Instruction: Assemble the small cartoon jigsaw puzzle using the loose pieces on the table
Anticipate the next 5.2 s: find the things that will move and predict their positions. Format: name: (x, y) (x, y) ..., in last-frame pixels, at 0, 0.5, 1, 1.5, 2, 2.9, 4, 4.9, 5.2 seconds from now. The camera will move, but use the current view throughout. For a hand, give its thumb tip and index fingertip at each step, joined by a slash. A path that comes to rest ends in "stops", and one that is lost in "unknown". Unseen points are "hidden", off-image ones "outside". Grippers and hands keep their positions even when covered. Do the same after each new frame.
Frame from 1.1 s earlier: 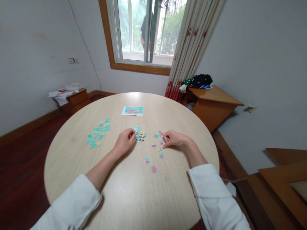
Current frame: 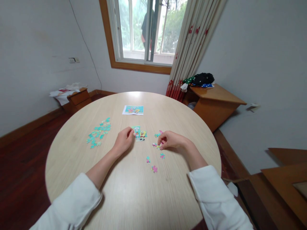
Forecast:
small multicolored jigsaw piece: (158, 147) (158, 147) (152, 139) (144, 137) (143, 136) (133, 131) (127, 126) (122, 125) (122, 124)
left hand: (133, 131)/(133, 136) (132, 130)/(132, 135) (138, 135)/(138, 136) (142, 140)/(144, 137) (141, 138)/(143, 135) (134, 133)/(132, 131) (128, 128)/(126, 125) (120, 124)/(121, 119) (120, 124)/(121, 120)
right hand: (160, 150)/(160, 148) (161, 150)/(161, 147) (152, 141)/(154, 140) (143, 138)/(145, 136) (144, 137)/(144, 134) (147, 135)/(145, 134) stops

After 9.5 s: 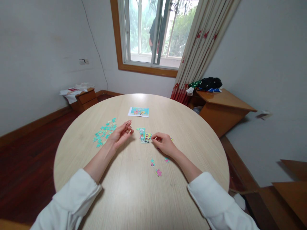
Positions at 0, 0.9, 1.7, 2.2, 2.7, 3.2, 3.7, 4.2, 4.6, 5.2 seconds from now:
small multicolored jigsaw piece: (129, 125) (128, 126) hidden hidden hidden (140, 130) (147, 135) stops
left hand: (127, 123)/(128, 121) (125, 121)/(126, 124) (128, 125)/(128, 123) (129, 127)/(128, 123) (132, 125)/(129, 125) (140, 127)/(138, 127) (148, 133)/(147, 135) (149, 134)/(148, 136) stops
right hand: (153, 140)/(151, 141) (153, 140)/(151, 141) (153, 140)/(150, 141) (153, 140)/(150, 141) (152, 140)/(150, 141) (150, 135)/(147, 132) (149, 137)/(145, 135) (149, 137)/(146, 137) stops

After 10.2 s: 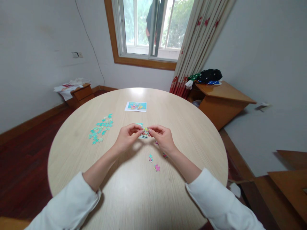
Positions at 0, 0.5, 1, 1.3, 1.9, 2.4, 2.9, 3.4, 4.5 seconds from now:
small multicolored jigsaw piece: (146, 130) (145, 130) (132, 123) (132, 125) (135, 132) (136, 137) (136, 136) (142, 133) (143, 132)
left hand: (146, 132)/(143, 132) (144, 131)/(143, 133) (133, 125)/(129, 126) (133, 126)/(129, 127) (134, 133)/(135, 132) (137, 136)/(137, 137) (136, 135)/(136, 136) (142, 133)/(138, 133) (143, 133)/(141, 134)
right hand: (147, 130)/(147, 129) (147, 130)/(146, 128) (149, 129)/(148, 127) (149, 129)/(148, 127) (149, 130)/(147, 128) (148, 131)/(145, 130) (148, 132)/(145, 131) (145, 134)/(142, 134) (146, 133)/(143, 135)

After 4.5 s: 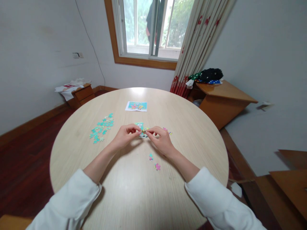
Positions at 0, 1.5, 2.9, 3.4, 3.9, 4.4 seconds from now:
small multicolored jigsaw piece: (143, 132) (138, 128) (137, 136) stops
left hand: (143, 132)/(141, 134) (138, 130)/(138, 127) (137, 138)/(136, 137) stops
right hand: (146, 133)/(144, 134) (148, 130)/(146, 132) (146, 141)/(139, 137) (144, 142)/(140, 138) stops

